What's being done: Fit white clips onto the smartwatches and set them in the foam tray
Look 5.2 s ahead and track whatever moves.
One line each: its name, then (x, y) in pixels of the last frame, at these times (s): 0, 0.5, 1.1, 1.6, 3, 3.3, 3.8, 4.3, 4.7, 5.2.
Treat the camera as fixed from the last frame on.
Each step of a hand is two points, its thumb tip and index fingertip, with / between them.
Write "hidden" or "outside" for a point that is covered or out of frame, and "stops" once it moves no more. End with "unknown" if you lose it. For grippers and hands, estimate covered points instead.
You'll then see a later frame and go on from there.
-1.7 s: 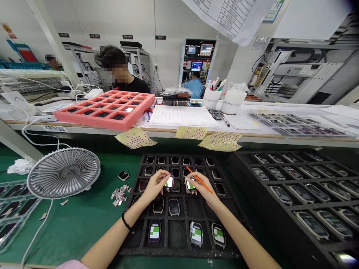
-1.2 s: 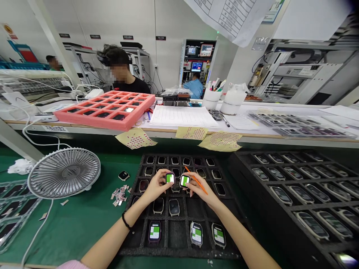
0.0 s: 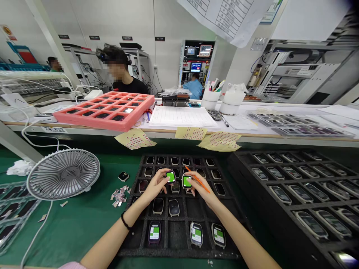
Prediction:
orange stick tool: (197, 180) (198, 180) (198, 179) (189, 184) (195, 189) (195, 189) (207, 185) (204, 189) stops
purple smartwatch: (171, 177) (166, 180) (169, 178) (176, 186) (176, 190) (176, 190) (171, 183) (172, 183) stops
silver smartwatch: (187, 182) (188, 183) (188, 182) (181, 185) (183, 189) (183, 189) (177, 182) (178, 183) stops
left hand: (171, 178)/(170, 171) (170, 175)/(169, 174) (175, 186)/(170, 173) (174, 192)/(181, 179) (179, 194)/(184, 181) (179, 193)/(184, 181) (174, 189)/(177, 175) stops
right hand: (187, 181)/(185, 176) (188, 178)/(185, 177) (189, 177)/(185, 175) (182, 180)/(177, 175) (179, 192)/(178, 180) (179, 192)/(177, 180) (204, 176)/(189, 177) (200, 180)/(186, 187) (202, 180)/(186, 188) (198, 181)/(184, 190)

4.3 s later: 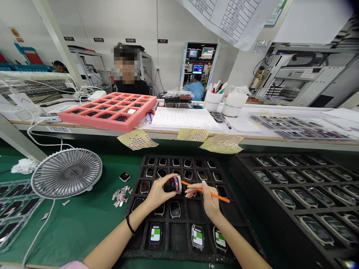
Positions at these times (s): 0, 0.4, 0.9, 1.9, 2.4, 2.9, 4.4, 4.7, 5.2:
orange stick tool: (206, 191) (206, 192) (205, 193) (196, 189) (197, 187) (199, 187) (209, 240) (209, 240) (205, 178)
purple smartwatch: (173, 185) (174, 185) (175, 186) (178, 188) (177, 187) (167, 174) (195, 209) stops
silver smartwatch: (179, 184) (180, 184) (181, 185) (186, 186) (185, 186) (185, 185) (214, 212) stops
purple smartwatch: (155, 235) (155, 235) (155, 235) (155, 235) (155, 235) (155, 235) (160, 236) (159, 239) (171, 184)
silver smartwatch: (197, 237) (197, 237) (197, 237) (197, 237) (197, 237) (197, 237) (198, 241) (197, 240) (192, 178)
left hand: (174, 191)/(178, 175) (174, 191)/(178, 176) (175, 192)/(180, 177) (181, 193)/(182, 178) (185, 195)/(182, 179) (171, 178)/(167, 166) (161, 242)/(163, 226) (155, 252)/(166, 225) (175, 192)/(175, 176)
right hand: (202, 182)/(188, 189) (205, 182)/(188, 189) (201, 183)/(186, 191) (181, 190)/(192, 189) (184, 187)/(194, 188) (188, 181)/(195, 186) (199, 228)/(192, 229) (197, 226)/(191, 228) (192, 186)/(189, 171)

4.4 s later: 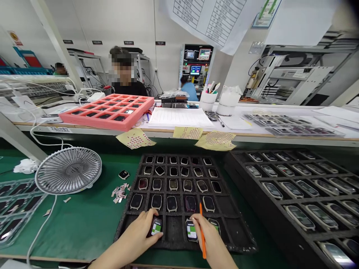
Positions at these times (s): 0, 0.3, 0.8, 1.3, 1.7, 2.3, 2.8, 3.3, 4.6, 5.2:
orange stick tool: (203, 231) (202, 231) (198, 173) (192, 176) stops
purple smartwatch: (156, 227) (156, 229) (167, 179) (172, 178) (170, 178) stops
silver smartwatch: (192, 231) (191, 229) (186, 172) (183, 178) stops
left hand: (158, 233)/(160, 219) (152, 243)/(162, 218) (171, 187)/(171, 173) (174, 180)/(174, 172) (171, 178)/(173, 171) (172, 179)/(174, 173) (170, 177)/(173, 171) stops
right hand: (193, 220)/(188, 222) (192, 218)/(186, 221) (186, 180)/(184, 167) (181, 183)/(181, 173) (182, 179)/(181, 171) (184, 176)/(181, 173) (184, 177)/(180, 172) (183, 177)/(181, 173) (180, 181)/(180, 173) (181, 181)/(180, 172)

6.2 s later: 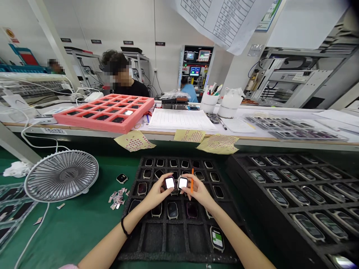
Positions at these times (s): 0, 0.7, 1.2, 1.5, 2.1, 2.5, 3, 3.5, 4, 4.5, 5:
left hand: (174, 188)/(173, 174) (170, 181)/(176, 180) (172, 184)/(175, 177) (169, 180)/(174, 177) (171, 182)/(173, 174) (173, 185)/(175, 179) (173, 185)/(175, 182) (174, 189)/(176, 177) (173, 185)/(176, 176) (174, 187)/(176, 175) (174, 188)/(175, 174)
right hand: (182, 188)/(182, 177) (185, 180)/(184, 181) (184, 183)/(183, 178) (186, 180)/(182, 180) (184, 184)/(183, 178) (183, 185)/(184, 180) (183, 185)/(184, 180) (182, 189)/(182, 179) (185, 181)/(185, 180) (182, 189)/(183, 179) (185, 183)/(184, 178)

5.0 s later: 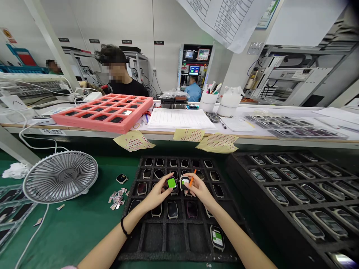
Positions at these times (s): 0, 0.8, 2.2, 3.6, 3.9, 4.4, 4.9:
orange stick tool: (192, 179) (188, 180) (187, 187) (201, 184) (201, 186) (199, 185) (196, 184)
purple smartwatch: (172, 183) (174, 188) (174, 192) (170, 186) stops
silver smartwatch: (185, 183) (181, 187) (180, 191) (176, 185) stops
left hand: (174, 188)/(175, 174) (172, 193)/(179, 180) (178, 196)/(181, 183) (174, 193)/(175, 177) stops
right hand: (184, 183)/(183, 177) (180, 184)/(176, 178) (179, 192)/(177, 180) (201, 180)/(190, 186) (199, 182)/(187, 188) (197, 180)/(186, 186) (193, 182)/(182, 187)

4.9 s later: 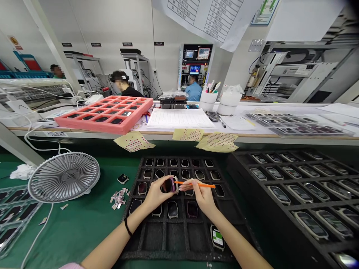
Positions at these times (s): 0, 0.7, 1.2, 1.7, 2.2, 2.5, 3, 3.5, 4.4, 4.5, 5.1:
orange stick tool: (195, 184) (196, 185) (190, 183) (191, 183) (235, 194) (240, 206) (213, 216) (213, 216) (228, 231) (228, 230) (228, 215)
purple smartwatch: (169, 185) (170, 188) (172, 189) (175, 189) (173, 186) (173, 188) (173, 199) (174, 201) (131, 236) (131, 237) (130, 239)
silver smartwatch: (176, 185) (176, 186) (178, 187) (182, 187) (223, 198) (227, 209) hidden hidden (230, 209) (230, 209) hidden
silver smartwatch: (217, 237) (217, 237) (217, 237) (217, 237) (217, 237) (217, 237) (217, 237) (217, 237) (217, 238) (216, 238) (215, 220)
left hand: (174, 191)/(174, 177) (175, 193)/(175, 179) (177, 194)/(178, 180) (180, 197)/(179, 180) (177, 193)/(177, 179) (178, 197)/(178, 180) (174, 215)/(181, 189) (175, 218)/(181, 191) (127, 241)/(135, 225) (128, 240)/(135, 222) (155, 208)/(161, 201)
right hand: (191, 181)/(181, 186) (195, 181)/(184, 187) (180, 188)/(189, 188) (181, 187)/(192, 188) (221, 191)/(232, 203) (228, 204)/(228, 210) (224, 206)/(201, 213) (225, 204)/(202, 215) (222, 227)/(220, 234) (222, 226)/(217, 229) (217, 208)/(209, 211)

